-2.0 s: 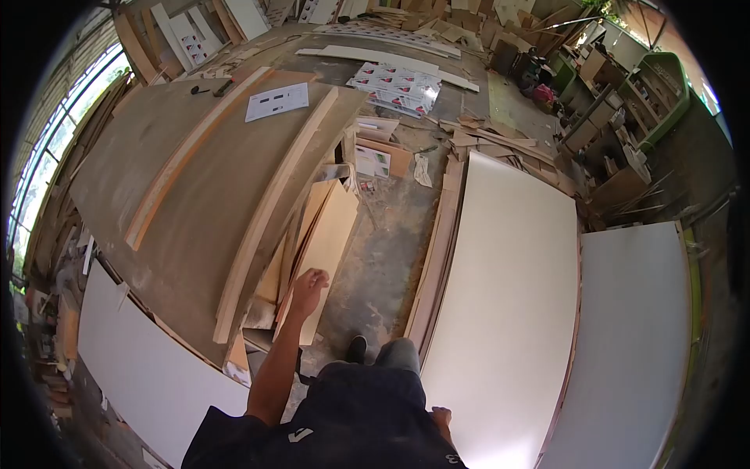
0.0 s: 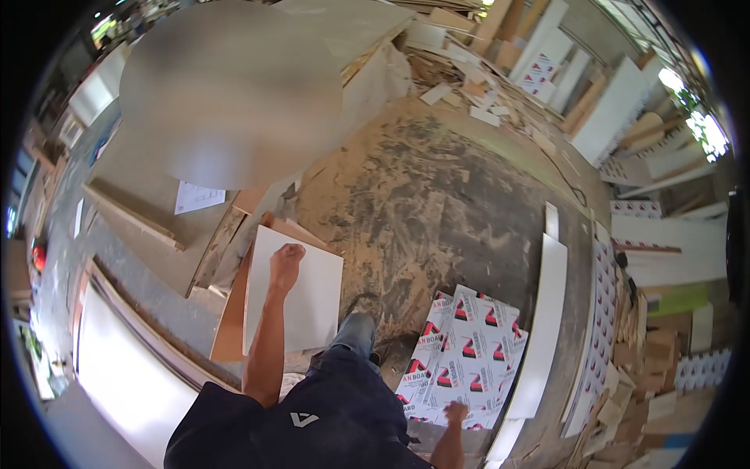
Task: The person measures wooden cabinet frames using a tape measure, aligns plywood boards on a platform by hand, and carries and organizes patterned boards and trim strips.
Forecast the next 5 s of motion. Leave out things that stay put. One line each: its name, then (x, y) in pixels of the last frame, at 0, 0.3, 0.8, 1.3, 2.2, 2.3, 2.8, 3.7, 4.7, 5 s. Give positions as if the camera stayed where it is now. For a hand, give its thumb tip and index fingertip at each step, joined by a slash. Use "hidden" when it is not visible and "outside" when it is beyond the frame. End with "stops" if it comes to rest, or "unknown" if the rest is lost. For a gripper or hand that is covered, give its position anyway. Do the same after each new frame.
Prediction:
black and yellow tape measure: (313, 60) (313, 60) (313, 60) (321, 68) (425, 293) (427, 310) (386, 419) (161, 440) (58, 275) (52, 270)
left hand: (301, 251)/(300, 251) (280, 198)/(277, 200) (313, 148)/(291, 145) (330, 134)/(311, 140) (424, 300)/(418, 294) (428, 324)/(421, 319) (375, 438)/(371, 431) (146, 438)/(149, 433) (49, 268)/(52, 265) (47, 266)/(48, 262)
right hand: (442, 404)/(445, 407) (439, 233)/(440, 232) (327, 103)/(328, 98) (318, 65)/(311, 58) (437, 291)/(417, 302) (441, 311)/(423, 324) (353, 336)/(356, 335) (221, 364)/(227, 362) (105, 254)/(110, 255) (94, 240)/(97, 239)

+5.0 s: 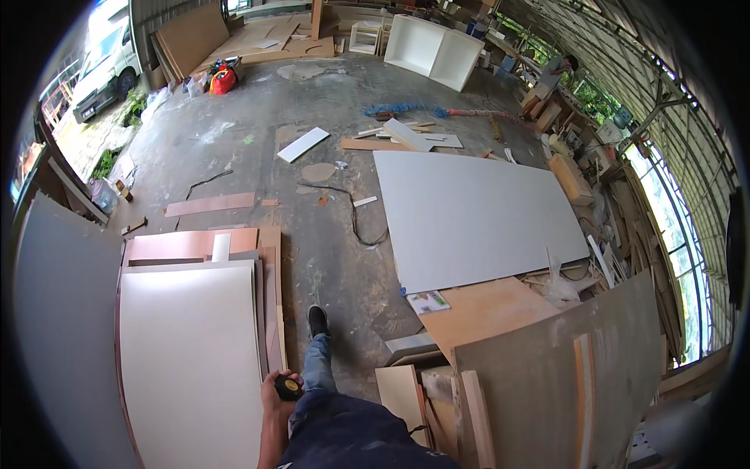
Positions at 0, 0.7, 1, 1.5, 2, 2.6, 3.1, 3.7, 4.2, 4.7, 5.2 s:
black and yellow tape measure: (288, 387) (320, 110) (304, 83) (320, 39) (353, 24) (367, 17) (394, 20) (418, 21) (422, 22) (426, 20) (417, 18)
left hand: (278, 370)/(289, 371) (318, 102)/(326, 104) (302, 78)/(307, 80) (318, 40)/(321, 41) (351, 23)/(352, 25) (365, 18)/(364, 18) (389, 7)/(388, 7) outside (413, 7)/(413, 6) (405, 16)/(403, 15) (414, 21)/(412, 22)
right hand: (405, 409)/(407, 410) (366, 164)/(369, 163) (346, 70)/(346, 69) (318, 39)/(322, 35) (352, 24)/(354, 22) (367, 16)/(368, 16) (393, 20)/(394, 21) (417, 20)/(417, 21) (421, 21)/(422, 22) (425, 20)/(425, 21) (416, 17)/(416, 18)

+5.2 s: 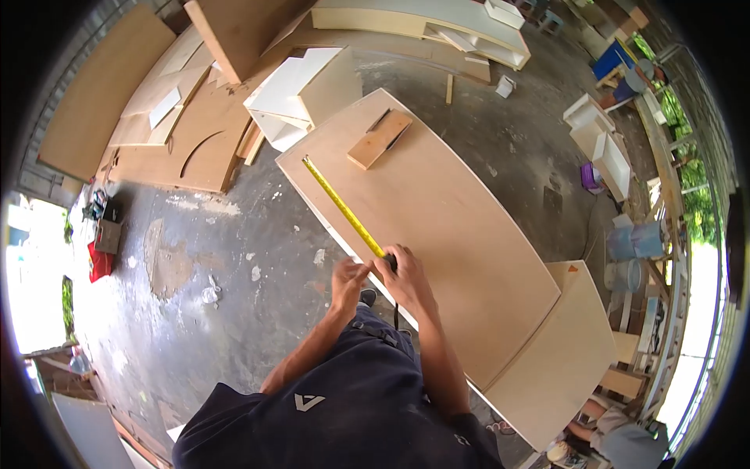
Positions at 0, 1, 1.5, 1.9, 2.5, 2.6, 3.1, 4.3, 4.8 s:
black and yellow tape measure: (389, 263) (369, 241) (393, 258) (506, 361) (554, 427) (555, 433) (566, 449) stops
left hand: (366, 265)/(360, 261) (381, 269)/(385, 271) (393, 278)/(397, 277) (445, 327)/(447, 326) (512, 408)/(509, 403) (503, 402)/(500, 394) (491, 394)/(491, 381) (501, 376)/(495, 367) (502, 378)/(501, 369)
right hand: (383, 260)/(389, 253) (361, 238)/(367, 237) (388, 257)/(395, 252) (502, 360)/(504, 353) (552, 429)/(552, 422) (553, 433)/(554, 425) (565, 451)/(565, 443) (571, 453)/(573, 446) (569, 457)/(571, 450)

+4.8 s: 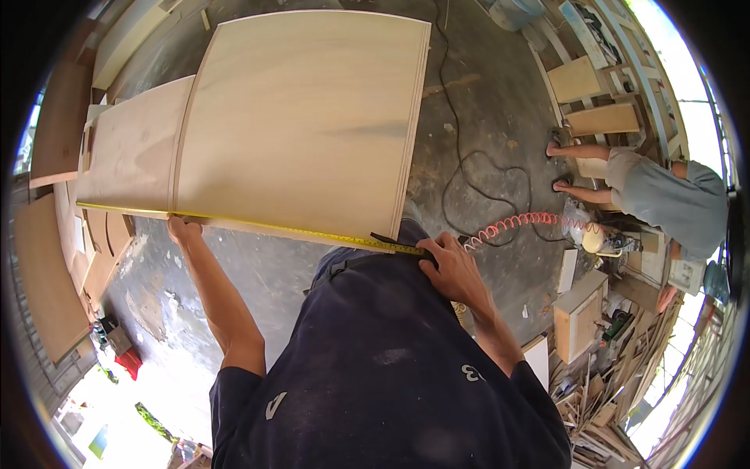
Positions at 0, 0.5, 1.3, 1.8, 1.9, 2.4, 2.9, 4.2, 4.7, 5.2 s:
black and yellow tape measure: (429, 256) (424, 255) (417, 255) (416, 269) (413, 268) (408, 272) (412, 263) (188, 225) (151, 197) (145, 188)
left hand: (169, 207)/(174, 198) (169, 201)/(173, 193) (167, 202)/(172, 196) (162, 205)/(171, 203) (161, 208)/(169, 206) (161, 219)/(168, 211) (159, 224)/(166, 217) (157, 212)/(166, 202) (154, 214)/(168, 206) (135, 220)/(138, 214)

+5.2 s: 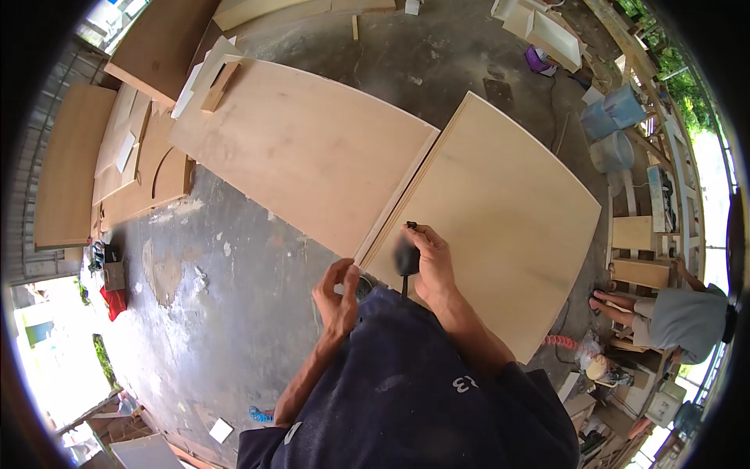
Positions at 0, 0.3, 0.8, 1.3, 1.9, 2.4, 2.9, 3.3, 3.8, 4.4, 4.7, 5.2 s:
black and yellow tape measure: (407, 256) (382, 270) (355, 297) (363, 285) (346, 282) (345, 283) (346, 284) (346, 286) (345, 287) (348, 290) (355, 295) (334, 384)
left hand: (355, 274)/(352, 264) (397, 283)/(385, 248) (361, 296)/(360, 288) (365, 279)/(363, 282) (350, 278)/(350, 277) (350, 280)/(351, 281) (350, 279)/(353, 279) (351, 279)/(353, 279) (350, 281)/(351, 281) (351, 284)/(352, 283) (360, 289)/(361, 292) (335, 374)/(340, 376)
right hand: (409, 230)/(406, 234) (396, 252)/(390, 251) (473, 180)/(472, 186) (470, 99)/(472, 96) (468, 98)/(467, 95) (466, 97)/(465, 94) (466, 97)/(466, 94) (469, 99)/(468, 95) (465, 98)/(473, 91) (464, 99)/(468, 94) (473, 94)/(482, 92) (399, 210)/(388, 207)

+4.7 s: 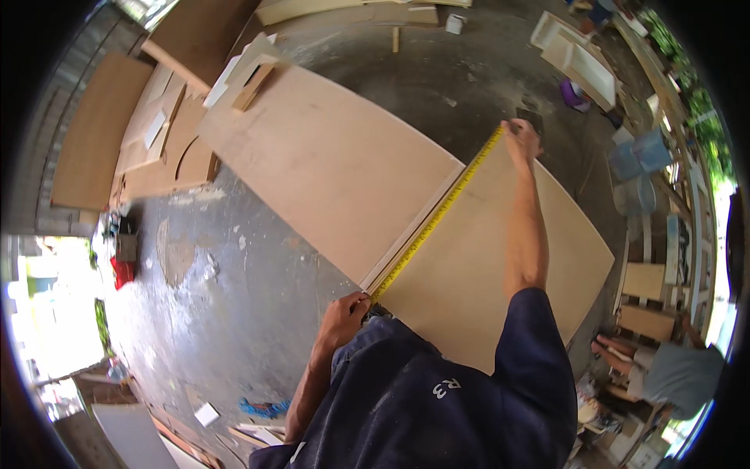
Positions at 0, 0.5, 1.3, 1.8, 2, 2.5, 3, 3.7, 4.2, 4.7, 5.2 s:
black and yellow tape measure: (360, 310) (326, 388) (256, 431) (214, 423) (199, 426) (186, 445) (160, 445) outside outside outside outside
left hand: (365, 305)/(365, 307) (328, 379)/(333, 382) (246, 426)/(249, 420) (210, 426)/(214, 423) (197, 432)/(202, 430) (190, 448)/(193, 449) (162, 455)/(164, 454) outside outside outside outside
right hand: (505, 125)/(515, 123) (414, 235)/(404, 230) (254, 441)/(253, 424) (215, 429)/(215, 424) (201, 431)/(202, 428) (187, 448)/(187, 445) (164, 444)/(163, 441) outside outside outside outside

